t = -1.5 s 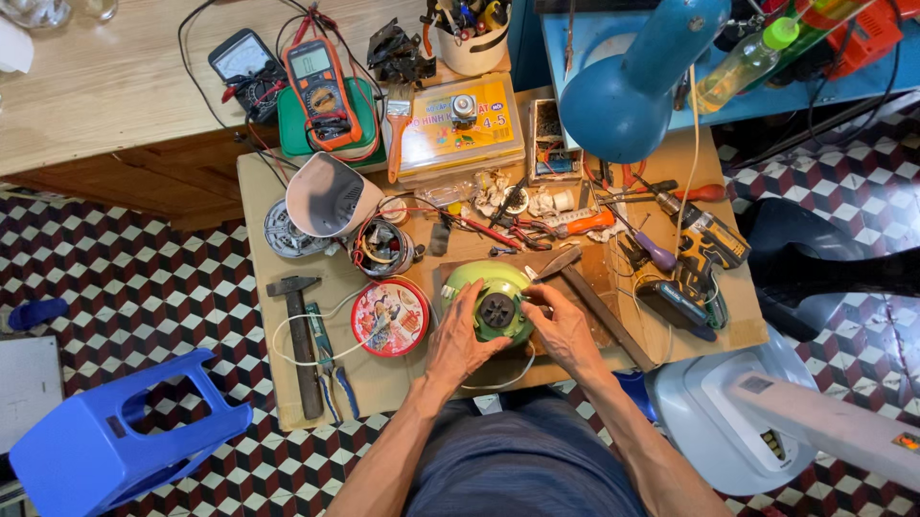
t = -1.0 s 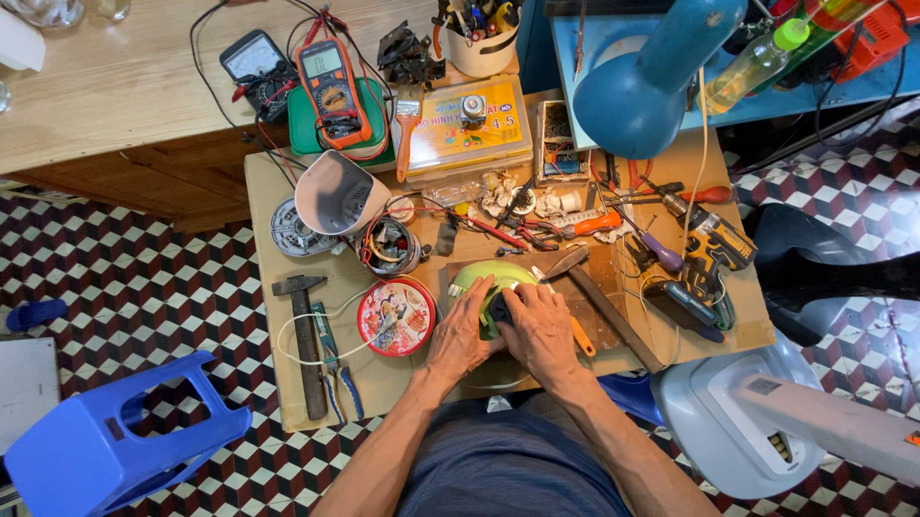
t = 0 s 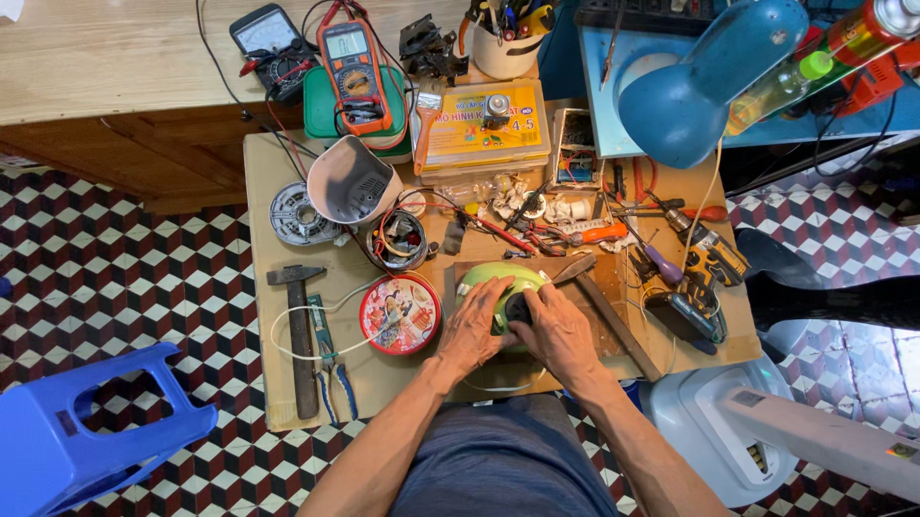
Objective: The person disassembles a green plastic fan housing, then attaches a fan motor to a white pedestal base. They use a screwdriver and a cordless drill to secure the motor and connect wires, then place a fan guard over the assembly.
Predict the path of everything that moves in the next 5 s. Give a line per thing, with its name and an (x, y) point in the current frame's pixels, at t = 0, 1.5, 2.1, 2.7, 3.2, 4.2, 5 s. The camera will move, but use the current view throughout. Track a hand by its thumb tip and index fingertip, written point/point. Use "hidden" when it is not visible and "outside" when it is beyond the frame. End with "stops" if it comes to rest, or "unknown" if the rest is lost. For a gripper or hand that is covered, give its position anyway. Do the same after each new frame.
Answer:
left hand: (517, 341)/(507, 278) (516, 339)/(502, 276) (519, 339)/(504, 273) (530, 321)/(518, 283) (522, 326)/(502, 295) (507, 342)/(494, 278) (506, 340)/(496, 274)
right hand: (513, 328)/(525, 292) (515, 315)/(519, 297) (537, 325)/(522, 302) (543, 341)/(553, 304) (540, 335)/(552, 303) (541, 306)/(534, 281) (540, 316)/(533, 298)

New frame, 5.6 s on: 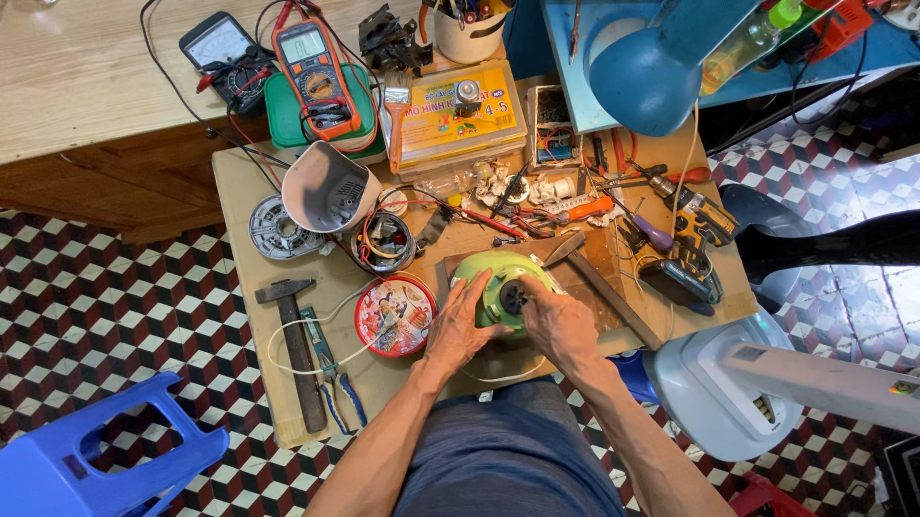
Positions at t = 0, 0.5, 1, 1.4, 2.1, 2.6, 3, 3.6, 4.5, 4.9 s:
left hand: (509, 337)/(485, 271) (508, 336)/(486, 271) (503, 335)/(485, 270) (505, 335)/(484, 269) (507, 335)/(486, 270) (502, 334)/(482, 271) (502, 333)/(484, 269) (502, 333)/(483, 268) (517, 322)/(512, 272) (533, 318)/(519, 281)
right hand: (530, 307)/(523, 287) (530, 305)/(518, 285) (534, 301)/(515, 283) (532, 307)/(515, 284) (506, 312)/(521, 290) (527, 293)/(528, 283) (525, 314)/(522, 299) (531, 297)/(524, 283) (611, 322)/(599, 314) (582, 330)/(592, 316)

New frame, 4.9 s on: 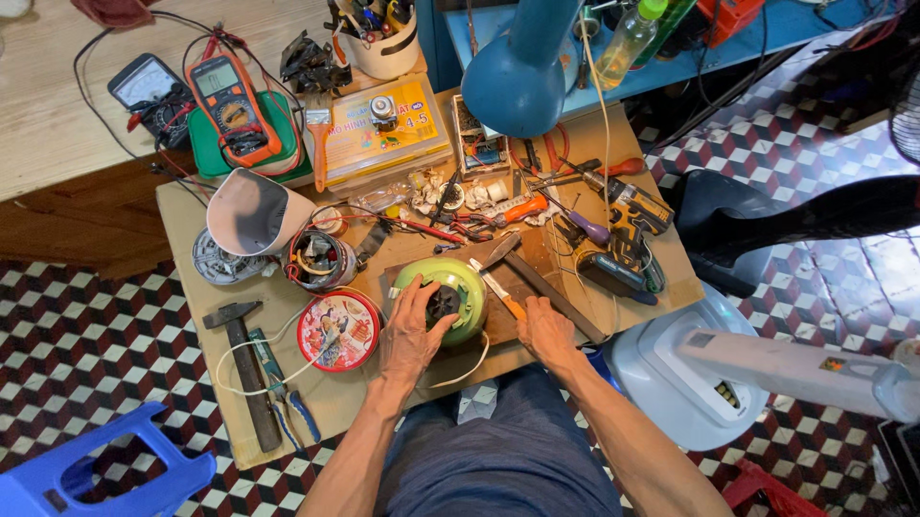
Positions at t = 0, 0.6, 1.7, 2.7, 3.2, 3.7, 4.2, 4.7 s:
green plastic motor housing with cord: (437, 299) (438, 307) (438, 307) (450, 292) (469, 312) (456, 296) (374, 256) (359, 236)
left hand: (453, 321)/(435, 286) (420, 372)/(419, 374) (449, 372)/(411, 298) (404, 268)/(400, 264) (427, 276)/(416, 282) (389, 315)/(411, 298) (314, 330)/(330, 290) (306, 309)/(325, 273)
right hand: (521, 325)/(530, 310) (508, 310)/(504, 281) (449, 312)/(428, 308) (477, 273)/(501, 257) (512, 285)/(489, 288) (486, 224)/(470, 243) (511, 226)/(477, 252) (527, 322)/(516, 333)

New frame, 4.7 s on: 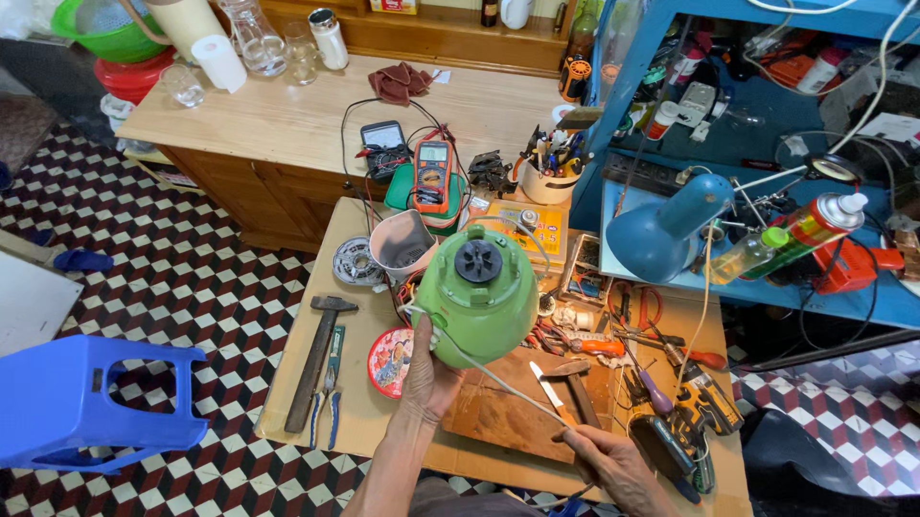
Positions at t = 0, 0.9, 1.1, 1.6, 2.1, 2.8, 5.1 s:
green plastic motor housing with cord: (476, 296) (511, 424) (522, 423) (552, 409) outside outside hidden
left hand: (424, 319)/(443, 306) (448, 410)/(475, 395) (474, 407)/(494, 402) (500, 370)/(532, 387) (595, 501)/outside outside outside
right hand: (573, 435)/(558, 442) (538, 295)/(546, 305) (540, 332)/(559, 338) (611, 511)/(607, 483) outside outside outside

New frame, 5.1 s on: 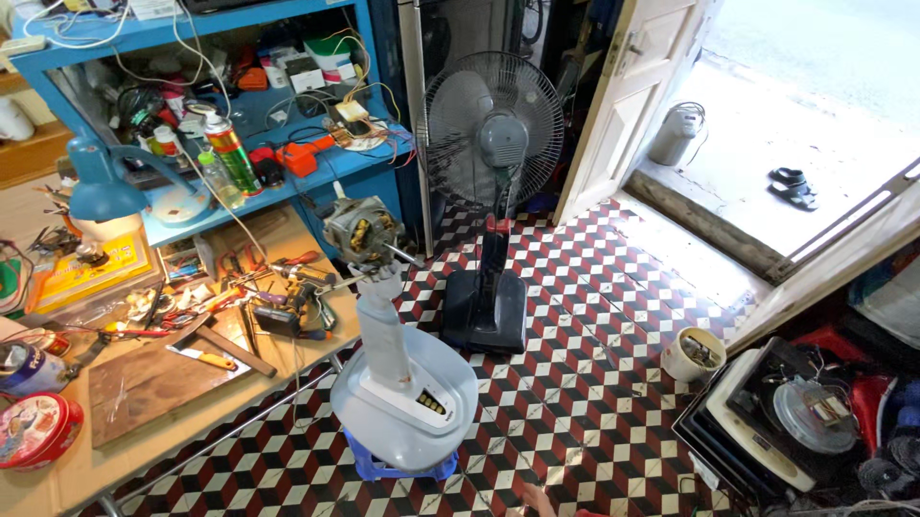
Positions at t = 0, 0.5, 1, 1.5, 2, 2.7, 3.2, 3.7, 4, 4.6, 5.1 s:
white pedestal fan with exposed motor: (382, 330) (382, 330) (382, 330) (382, 330) (382, 330) (382, 330) (382, 330) (382, 330) (382, 330) (387, 352) (370, 384)
left hand: (409, 498)/(401, 500) (363, 452)/(360, 462) (352, 409)/(358, 410) (311, 305)/(316, 295) (325, 311)/(332, 303) (334, 268)/(302, 243) (342, 251)/(323, 227) (337, 253)/(321, 225) (240, 306)/(236, 293) outside outside
right hand: (500, 481)/(513, 472) (409, 453)/(422, 435) (409, 373)/(406, 378) (411, 274)/(422, 278) (414, 262)/(423, 313) (412, 270)/(426, 290) (411, 275)/(423, 295) (402, 281)/(411, 307) (442, 277)/(448, 295) (351, 326)/(354, 320) (327, 363)/(303, 358)

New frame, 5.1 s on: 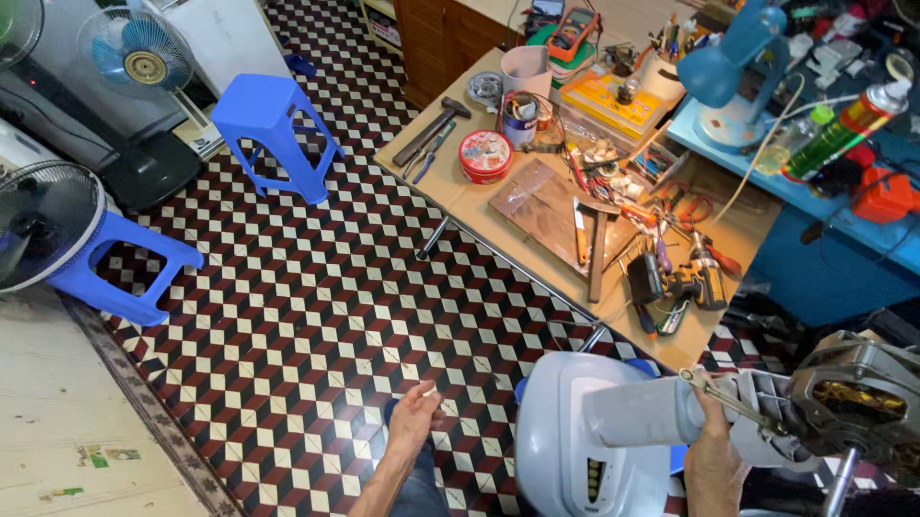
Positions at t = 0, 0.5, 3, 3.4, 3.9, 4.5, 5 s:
white pedestal fan with exposed motor: (654, 412) (321, 255) (292, 118) (296, 108) (306, 105) (311, 125) (315, 100)
left hand: (436, 396)/(434, 384) (260, 324)/(259, 315) (294, 203)/(296, 223) (273, 193)/(280, 207) (254, 171)/(268, 181) (296, 108)/(306, 102) (355, 189)/(361, 194)
right hand: (699, 406)/(696, 380) (374, 207)/(381, 202) (321, 116)/(334, 115) (309, 83)/(317, 88) (285, 56)/(300, 69) (274, 71)/(302, 60) (401, 204)/(425, 219)

